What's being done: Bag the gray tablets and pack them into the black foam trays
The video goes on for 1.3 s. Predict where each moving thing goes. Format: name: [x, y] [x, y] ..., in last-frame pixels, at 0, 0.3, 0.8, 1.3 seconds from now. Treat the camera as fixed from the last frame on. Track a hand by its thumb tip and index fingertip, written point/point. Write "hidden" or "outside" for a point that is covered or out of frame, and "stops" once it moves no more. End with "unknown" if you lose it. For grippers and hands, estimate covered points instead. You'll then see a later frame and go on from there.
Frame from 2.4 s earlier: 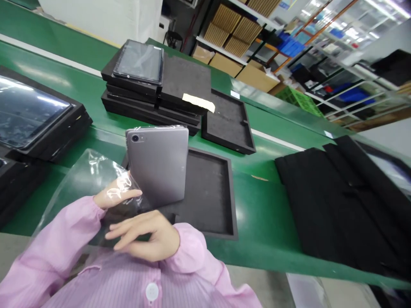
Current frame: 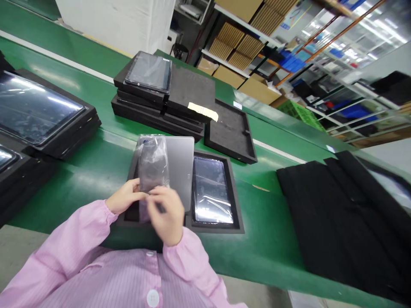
gray tablet in clear film: [167, 174] [165, 176] [164, 176] [200, 173]
left hand: [152, 197]/[155, 186] [151, 198]/[154, 186] [147, 189]/[148, 181] [153, 187]/[156, 175]
right hand: [150, 199]/[146, 203] [105, 265]/[109, 266] [207, 196]/[210, 183] [211, 204]/[210, 189]

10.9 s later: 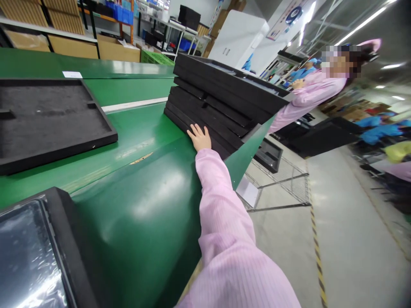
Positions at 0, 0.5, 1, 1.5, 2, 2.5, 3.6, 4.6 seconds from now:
black foam tray with two slots: [67, 240] [67, 240] outside hidden hidden hidden hidden hidden
right hand: [193, 137]/[186, 132] [191, 136]/[188, 132] [116, 164]/[122, 156] outside unknown

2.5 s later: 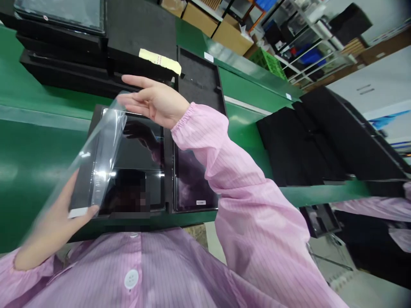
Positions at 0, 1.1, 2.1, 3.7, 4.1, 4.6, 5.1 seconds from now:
pair of gray tablets in clear film: hidden hidden hidden [124, 178] [146, 158] [169, 148] [169, 168]
right hand: [131, 94]/[118, 78] [212, 138]/[212, 139] [230, 171]/[225, 164] unknown

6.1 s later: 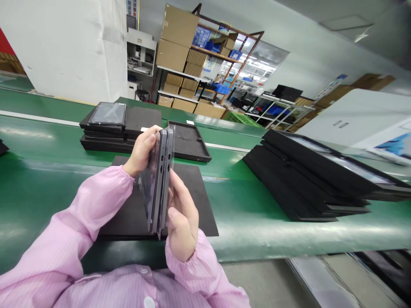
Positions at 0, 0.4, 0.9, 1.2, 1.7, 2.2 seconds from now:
pair of gray tablets in clear film: [161, 180] [159, 184] [162, 194] [155, 178] [148, 161] [150, 161]
right hand: [170, 206]/[168, 171] [162, 212]/[169, 176] [142, 217]/[157, 167] unknown

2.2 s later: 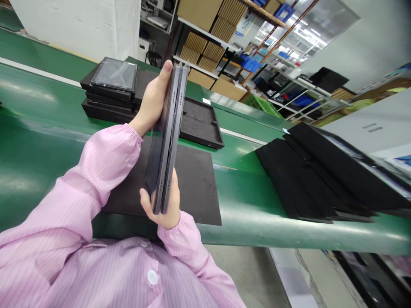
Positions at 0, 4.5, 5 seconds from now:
pair of gray tablets in clear film: [167, 141] [169, 138] [168, 150]
right hand: [144, 190]/[173, 160] [172, 180]/[175, 150] [174, 152]/[179, 118]

